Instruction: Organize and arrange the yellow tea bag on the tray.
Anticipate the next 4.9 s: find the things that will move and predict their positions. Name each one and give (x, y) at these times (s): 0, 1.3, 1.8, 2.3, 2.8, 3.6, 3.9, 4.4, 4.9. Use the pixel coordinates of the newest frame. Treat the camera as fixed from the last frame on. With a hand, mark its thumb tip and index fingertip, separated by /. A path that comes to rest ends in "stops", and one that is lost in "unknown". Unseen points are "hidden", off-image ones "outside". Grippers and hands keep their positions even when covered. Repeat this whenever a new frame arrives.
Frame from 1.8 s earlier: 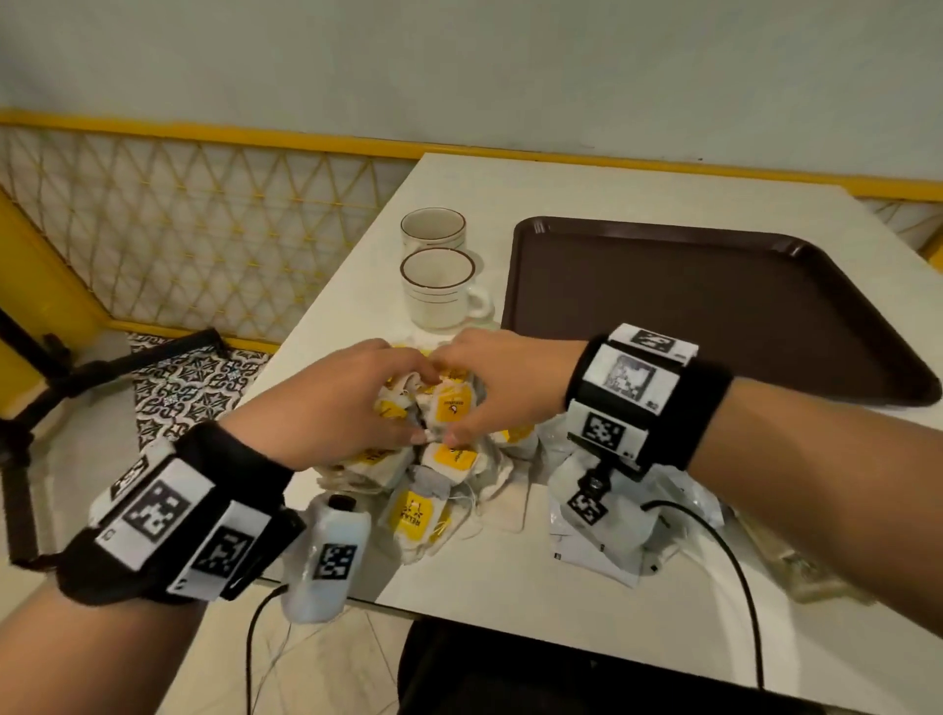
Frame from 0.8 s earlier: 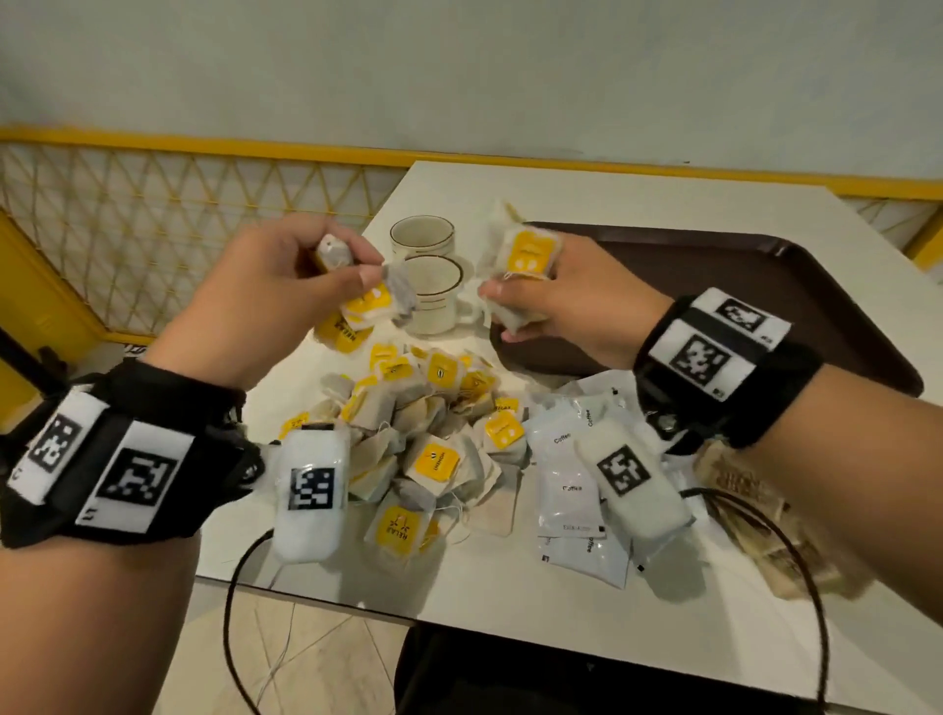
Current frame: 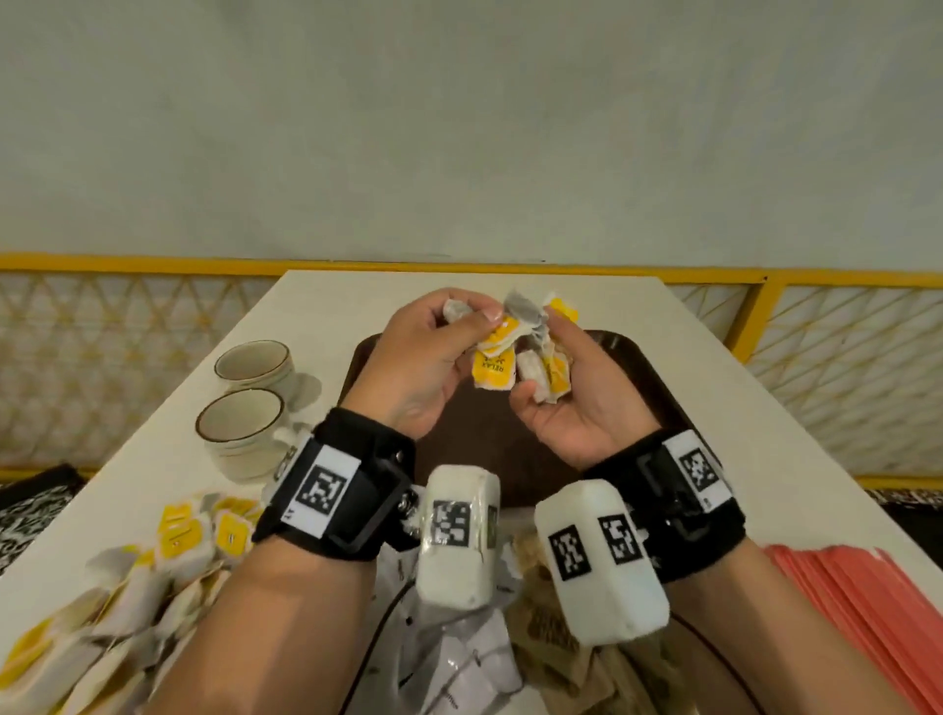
bunch of yellow-tagged tea bags: (523, 348) (496, 307) (486, 300) (502, 295) (514, 303) (497, 290) (483, 295) (480, 338) (490, 306)
left hand: (494, 314)/(496, 315) (447, 320)/(454, 299) (435, 277)/(424, 275) (451, 266)/(452, 282) (449, 289)/(468, 300) (467, 283)/(462, 296) (448, 295)/(441, 306) (457, 340)/(454, 345) (431, 289)/(427, 266)
right hand: (543, 302)/(502, 318) (481, 283)/(481, 268) (475, 284)/(481, 266) (463, 295)/(477, 256) (498, 316)/(501, 288) (476, 272)/(478, 267) (518, 249)/(518, 272) (457, 353)/(476, 356) (481, 311)/(501, 322)

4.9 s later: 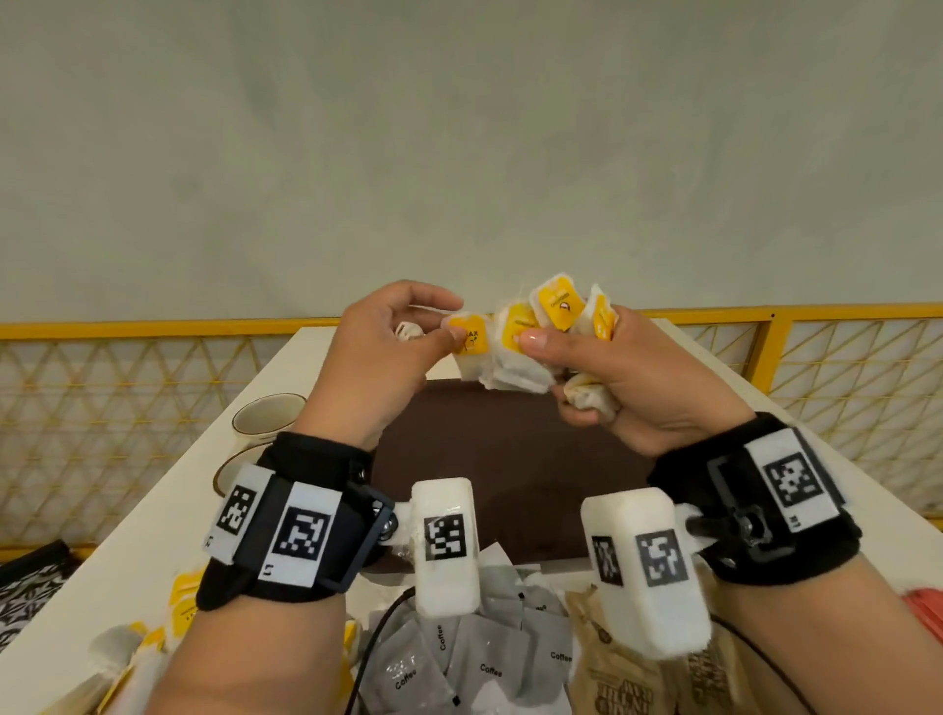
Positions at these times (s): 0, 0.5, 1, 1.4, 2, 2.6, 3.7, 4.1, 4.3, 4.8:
bunch of yellow-tagged tea bags: (530, 336) (546, 330) (555, 302) (536, 356) (578, 336) (543, 376) (535, 351) (533, 344) (550, 332) (531, 341)
left hand: (465, 325)/(462, 302) (455, 275)/(481, 291) (494, 335)/(467, 276) (515, 410)/(496, 249) (511, 400)/(508, 244) (513, 405)/(503, 248) (476, 332)/(484, 336) (491, 325)/(487, 318) (529, 346)/(526, 334) (523, 306)/(515, 336)
right hand: (524, 341)/(548, 349) (520, 335)/(524, 326) (535, 306)/(542, 308) (511, 362)/(513, 362) (551, 342)/(562, 341) (517, 385)/(500, 374) (519, 364)/(532, 350) (507, 350)/(505, 345) (517, 337)/(515, 333) (499, 368)/(491, 348)

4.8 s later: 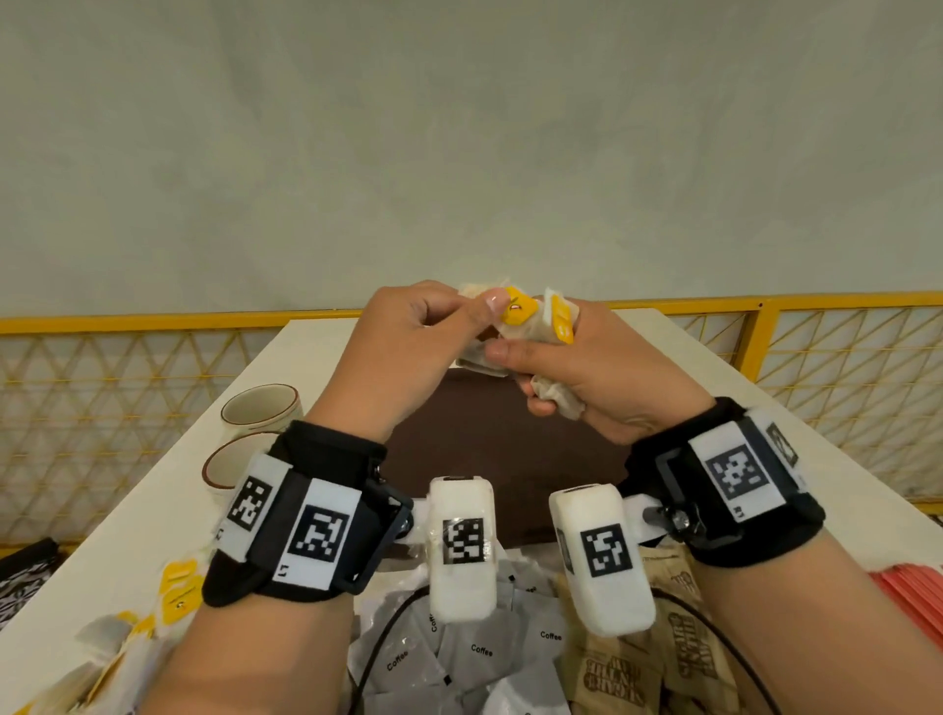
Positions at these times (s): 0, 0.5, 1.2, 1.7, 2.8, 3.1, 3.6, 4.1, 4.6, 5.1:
bunch of yellow-tagged tea bags: (519, 324) (467, 324) (492, 317) (486, 316) (497, 355) (466, 339) (463, 347) (455, 337) (464, 321) (458, 331)
yellow-tagged tea bag: hidden (604, 297) (602, 288) (580, 298) (550, 305) (564, 312) (545, 338) (516, 525) stops
left hand: (510, 288)/(503, 319) (463, 311)/(462, 313) (465, 289)/(487, 318) (487, 279)/(489, 317) (509, 335)/(505, 334) (458, 323)/(462, 324) (464, 337)/(467, 335) (453, 333)/(462, 326) (465, 317)/(490, 303) (462, 324)/(453, 274)
right hand: (487, 351)/(479, 331) (531, 321)/(543, 330) (522, 314)/(539, 317) (506, 321)/(522, 322) (497, 304)/(496, 337) (514, 324)/(522, 331) (546, 337)/(544, 329) (526, 332)/(523, 335) (498, 354)/(492, 331) (524, 336)/(501, 334)

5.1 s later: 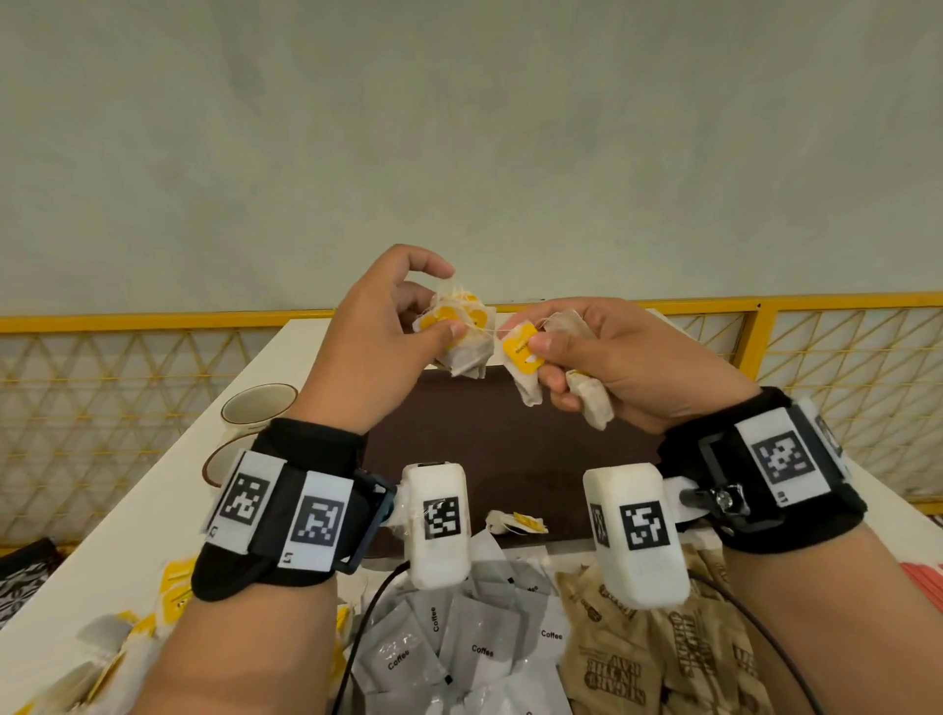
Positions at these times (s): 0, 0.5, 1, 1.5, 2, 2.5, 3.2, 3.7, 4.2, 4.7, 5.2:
bunch of yellow-tagged tea bags: (460, 330) (485, 347) (494, 341) (536, 372) (502, 362) (456, 337) (478, 339) (497, 364) (460, 346) (442, 315) (399, 334)
yellow-tagged tea bag: (517, 523) (517, 523) (517, 523) (517, 523) (517, 523) (517, 523) (517, 523) (517, 523) (518, 523) (521, 519) (458, 376)
left hand: (464, 324)/(455, 274) (474, 329)/(460, 287) (492, 290)/(490, 289) (574, 351)/(551, 372) (516, 335)/(508, 350) (458, 310)/(459, 330) (482, 319)/(495, 326) (494, 323)/(485, 363) (451, 325)/(442, 352) (429, 293)/(428, 313) (393, 327)/(389, 332)
right hand: (526, 335)/(503, 334) (506, 330)/(508, 320) (502, 327)/(523, 325) (547, 293)/(520, 289) (563, 278)/(521, 280) (539, 319)/(536, 303) (548, 283)/(549, 282) (504, 344)/(506, 327) (507, 514)/(507, 496) (507, 519)/(509, 505) (472, 368)/(458, 354)

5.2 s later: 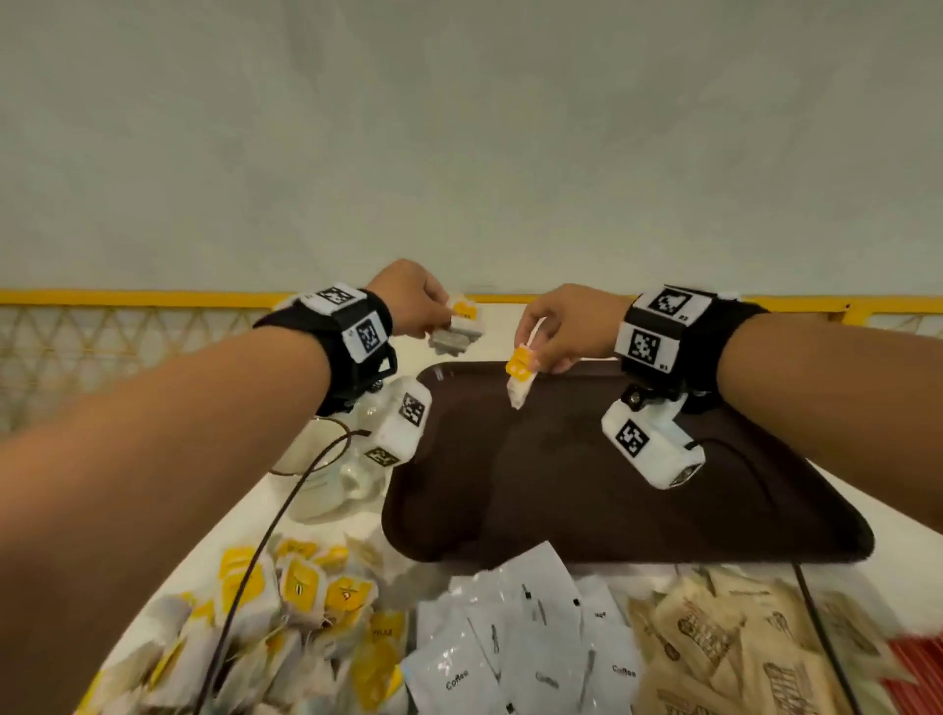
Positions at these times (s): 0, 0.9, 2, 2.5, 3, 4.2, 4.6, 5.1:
bunch of yellow-tagged tea bags: (458, 326) (451, 359) (452, 376) (446, 380) stops
yellow-tagged tea bag: (520, 374) (452, 373) (447, 385) stops
left hand: (451, 318)/(448, 323) (447, 361)/(449, 357) (438, 356)/(440, 359) (440, 349)/(440, 344) (434, 365)/(431, 351) (439, 378)/(443, 357) (434, 379)/(434, 371) (430, 353)/(444, 347)
right hand: (535, 365)/(520, 350) (463, 380)/(453, 376) (483, 370)/(467, 362) (474, 369)/(462, 365) (480, 372)/(467, 368) (478, 368)/(454, 365) (480, 377)/(456, 381) (478, 363)/(470, 356)

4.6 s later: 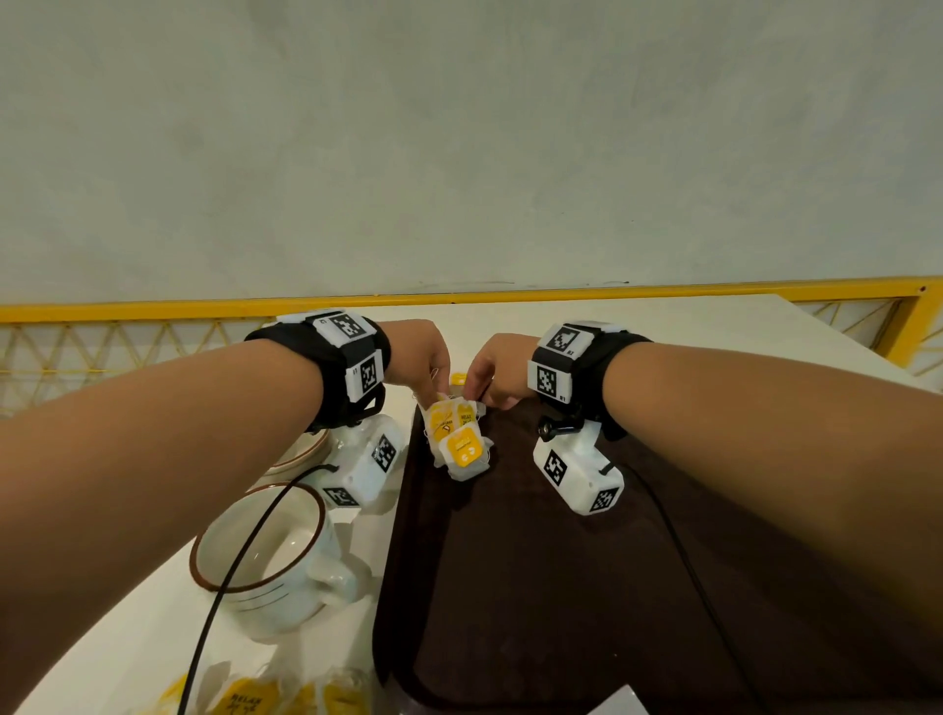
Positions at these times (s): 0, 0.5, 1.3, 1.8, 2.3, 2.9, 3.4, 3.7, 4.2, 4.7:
left hand: (440, 408)/(439, 398) (433, 374)/(451, 365) (442, 377)/(421, 388) (443, 373)/(443, 364) (445, 366)/(442, 367) (439, 378)/(449, 375) (431, 381)/(432, 378) unknown
right hand: (498, 402)/(468, 407) (495, 384)/(485, 376) (471, 385)/(479, 381) (480, 398)/(468, 394) (483, 390)/(452, 392) (488, 407)/(478, 427) (484, 403)/(455, 408) (484, 402)/(456, 406) (487, 401)/(459, 405) (479, 402)/(462, 402)

